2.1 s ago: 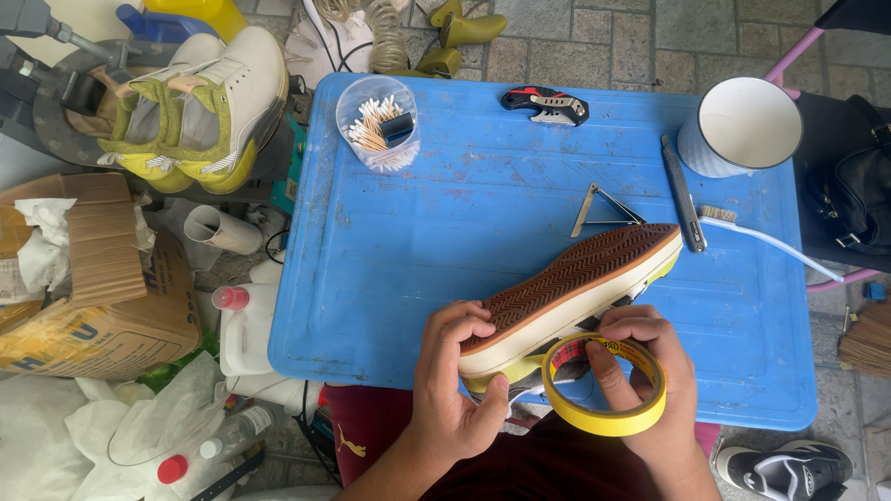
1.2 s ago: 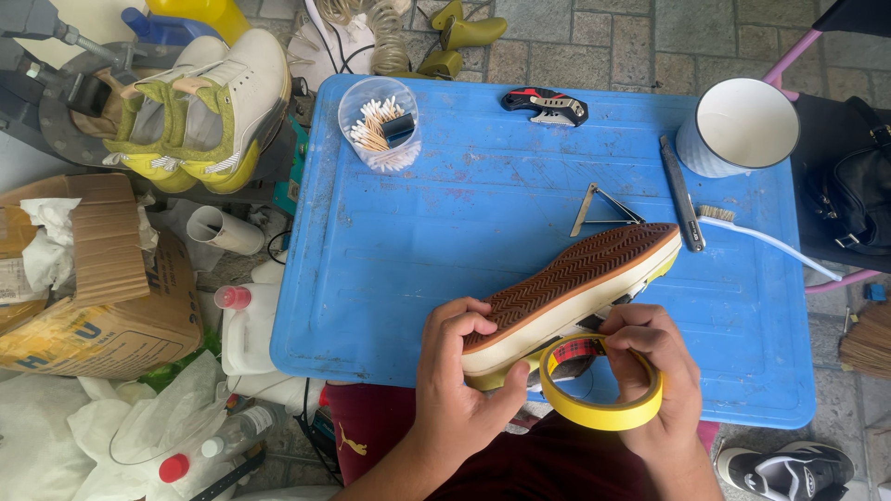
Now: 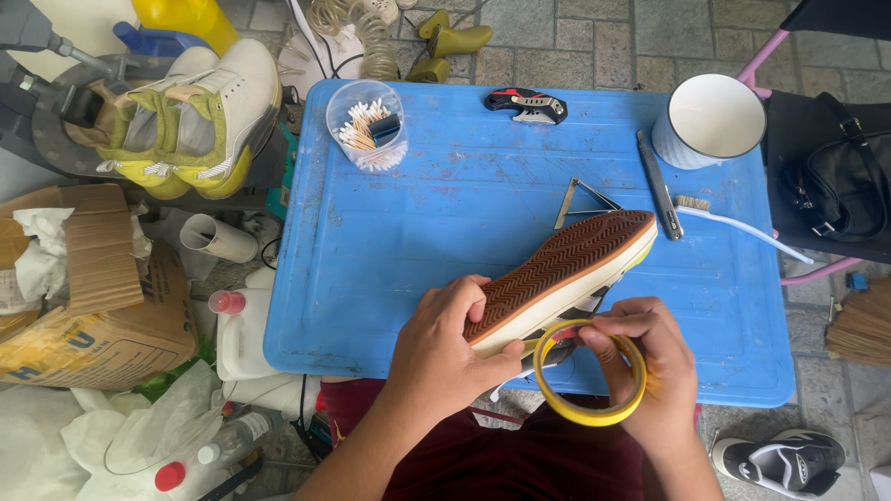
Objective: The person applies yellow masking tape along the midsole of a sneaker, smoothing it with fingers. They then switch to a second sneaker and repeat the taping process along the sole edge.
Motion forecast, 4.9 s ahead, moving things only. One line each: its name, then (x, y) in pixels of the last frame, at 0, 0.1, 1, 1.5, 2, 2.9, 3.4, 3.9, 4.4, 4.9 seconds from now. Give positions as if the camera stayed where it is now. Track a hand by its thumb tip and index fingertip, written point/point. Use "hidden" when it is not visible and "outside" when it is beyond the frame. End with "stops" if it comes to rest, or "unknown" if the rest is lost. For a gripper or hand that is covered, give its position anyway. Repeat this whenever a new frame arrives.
roll of yellow masking tape: (590, 372) (602, 362) (601, 359) (602, 349) (601, 352) (602, 351) (601, 352) (600, 350) (611, 354) (615, 347)
left hand: (520, 350)/(486, 303) (516, 350)/(483, 303) (501, 356)/(498, 285) (512, 351)/(498, 281) (521, 337)/(497, 285) (519, 329)/(493, 287) (531, 325)/(495, 284) (500, 333)/(505, 278) (536, 343)/(512, 287) (531, 342)/(507, 291)
right hand: (585, 332)/(603, 325) (599, 320)/(617, 317) (599, 311)/(602, 306) (602, 308)/(610, 302) (604, 315)/(610, 309) (606, 318)/(609, 313) (606, 318)/(610, 313) (604, 318)/(608, 312) (616, 317)/(623, 312) (628, 311)/(639, 309)

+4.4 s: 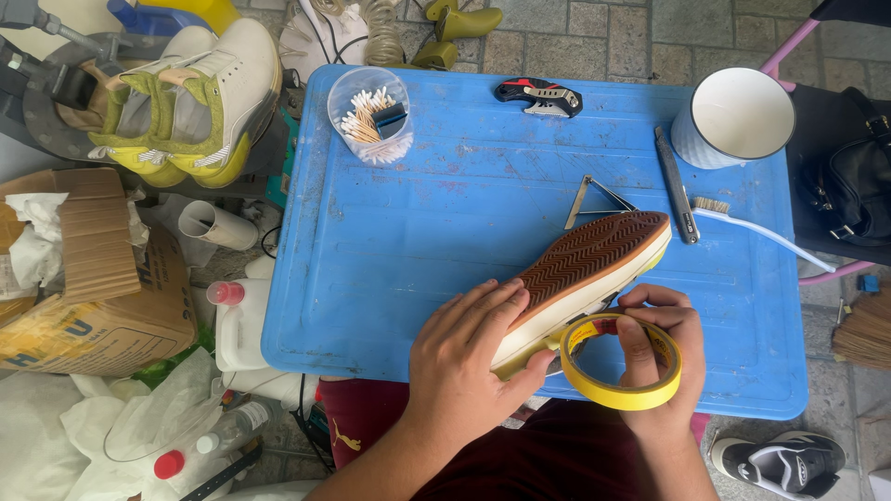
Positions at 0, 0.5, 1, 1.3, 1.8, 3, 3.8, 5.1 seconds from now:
sneaker with brown tread and cream midsole: (564, 287) (566, 286) (564, 285) (562, 285) (563, 284) (561, 289) (541, 283) (547, 284)
roll of yellow masking tape: (621, 360) (626, 354) (623, 352) (618, 351) (619, 351) (619, 356) (595, 363) (585, 364)
left hand: (545, 349)/(522, 292) (540, 348)/(516, 296) (538, 338)/(515, 297) (528, 328)/(512, 292) (522, 342)/(515, 292) (534, 323)/(515, 282) (478, 332)/(506, 276) (512, 318)/(506, 276)
right hand: (627, 323)/(635, 318) (641, 318)/(652, 315) (639, 316)/(650, 314) (634, 315)/(647, 311) (609, 319)/(650, 304) (613, 314)/(632, 305) (595, 323)/(616, 329) (574, 339)/(606, 322)

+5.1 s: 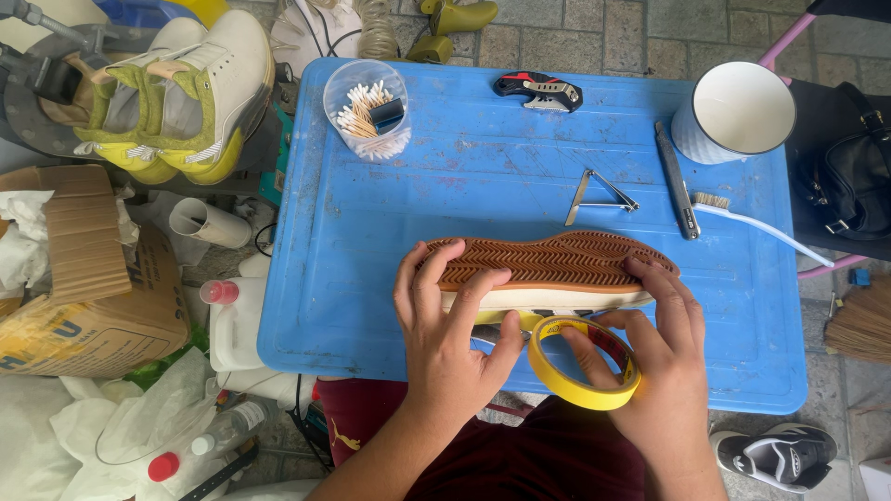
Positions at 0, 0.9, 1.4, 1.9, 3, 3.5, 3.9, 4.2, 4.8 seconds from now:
left hand: (511, 316)/(504, 274) (518, 316)/(502, 278) (517, 315)/(500, 275) (522, 312)/(498, 277) (512, 312)/(503, 271) (537, 315)/(502, 276) (538, 307)/(497, 271) stops
right hand: (573, 336)/(605, 320) (588, 327)/(618, 331) (587, 327)/(618, 336) (587, 328)/(614, 342) (589, 325)/(617, 339) (597, 326)/(625, 340) (607, 323)/(628, 340) stops

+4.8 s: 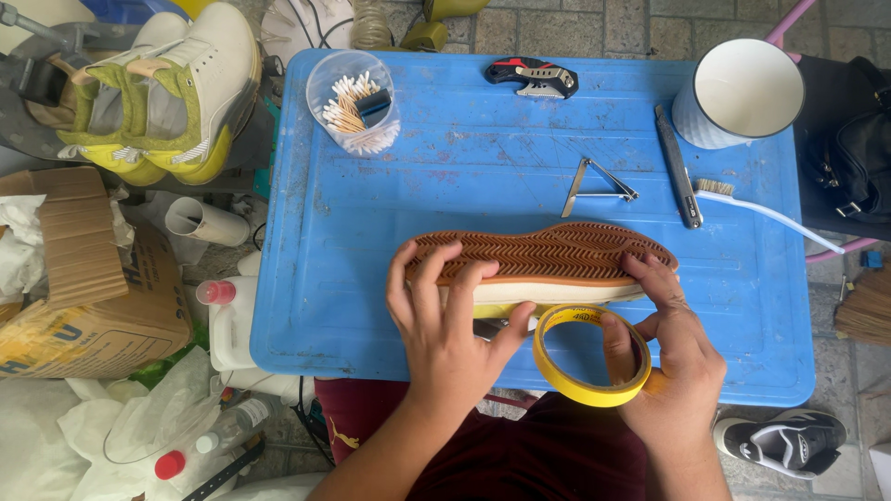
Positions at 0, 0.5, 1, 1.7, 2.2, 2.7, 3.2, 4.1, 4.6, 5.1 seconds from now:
roll of yellow masking tape: (592, 355) (587, 352) (603, 350) (602, 351) (598, 351) (595, 350) (602, 353) (607, 352) stops
left hand: (531, 299)/(487, 265) (538, 300)/(485, 260) (534, 297)/(486, 258) (539, 294)/(482, 256) (550, 301)/(522, 260) (550, 297)/(515, 259) (553, 294)/(516, 260) stops
right hand: (608, 315)/(629, 333) (605, 313)/(628, 333) (622, 307)/(646, 332) (630, 312)/(655, 341) (611, 306)/(648, 335) (588, 309)/(626, 311) (602, 311)/(636, 328) (614, 309)/(647, 334) stops

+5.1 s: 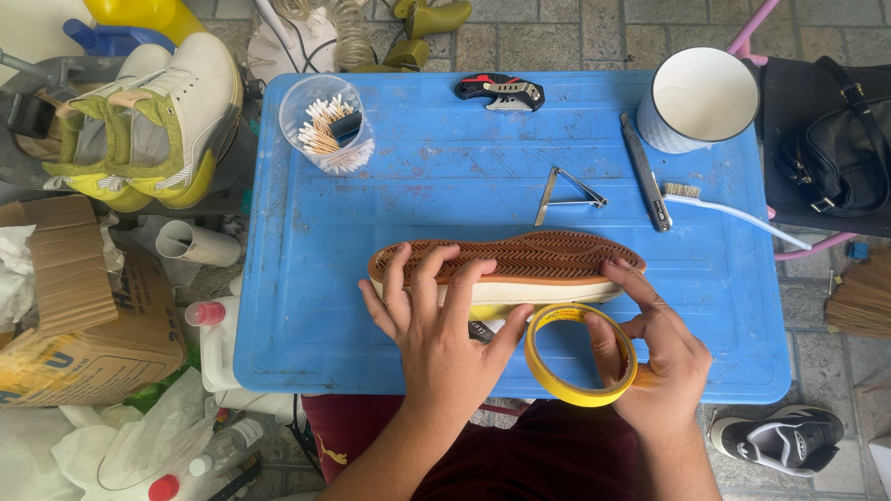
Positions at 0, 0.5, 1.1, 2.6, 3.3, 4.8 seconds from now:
roll of yellow masking tape: (581, 355) (598, 348) (593, 359) (601, 350) (606, 349) (624, 341)
left hand: (529, 309)/(490, 271) (524, 299)/(487, 268) (540, 298)/(481, 265) (535, 292)/(479, 264) (538, 292)/(479, 263) (542, 301)/(487, 266)
right hand: (585, 313)/(615, 336) (606, 304)/(633, 328) (608, 315)/(636, 333) (616, 306)/(645, 337) (624, 307)/(650, 331) (646, 299)/(670, 323)

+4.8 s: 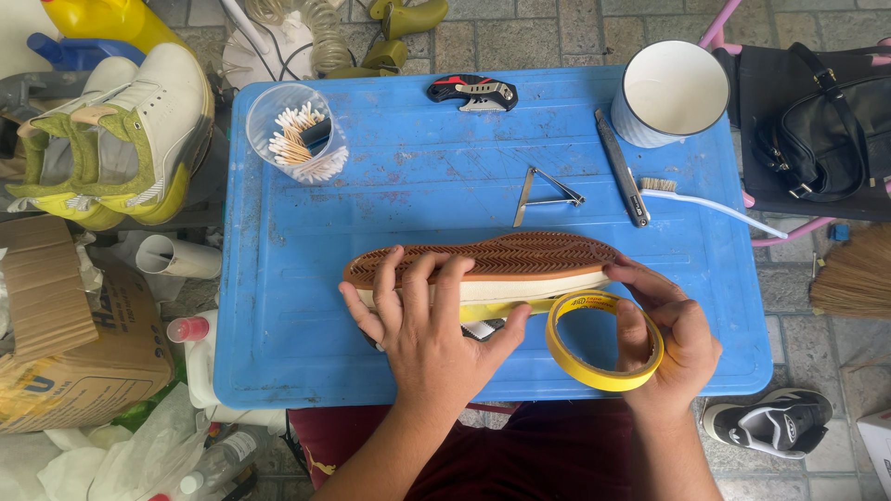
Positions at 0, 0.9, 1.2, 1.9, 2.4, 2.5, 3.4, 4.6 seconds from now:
roll of yellow masking tape: (604, 340) (607, 334) (613, 332) (630, 327) (620, 328) (619, 329) (611, 330) (657, 298)
left hand: (521, 302)/(464, 269) (547, 293)/(531, 255) (552, 294)/(531, 256) (552, 290)/(534, 254) (573, 297)/(566, 289) (576, 294)/(566, 289) (572, 292)/(566, 287) (548, 311)/(552, 306)
right hand: (625, 296)/(649, 320) (632, 294)/(650, 318) (637, 293)/(657, 320) (650, 292)/(684, 312) (618, 314)/(615, 305) (592, 359)/(600, 323) (560, 373)/(591, 365) (619, 319)/(657, 293)

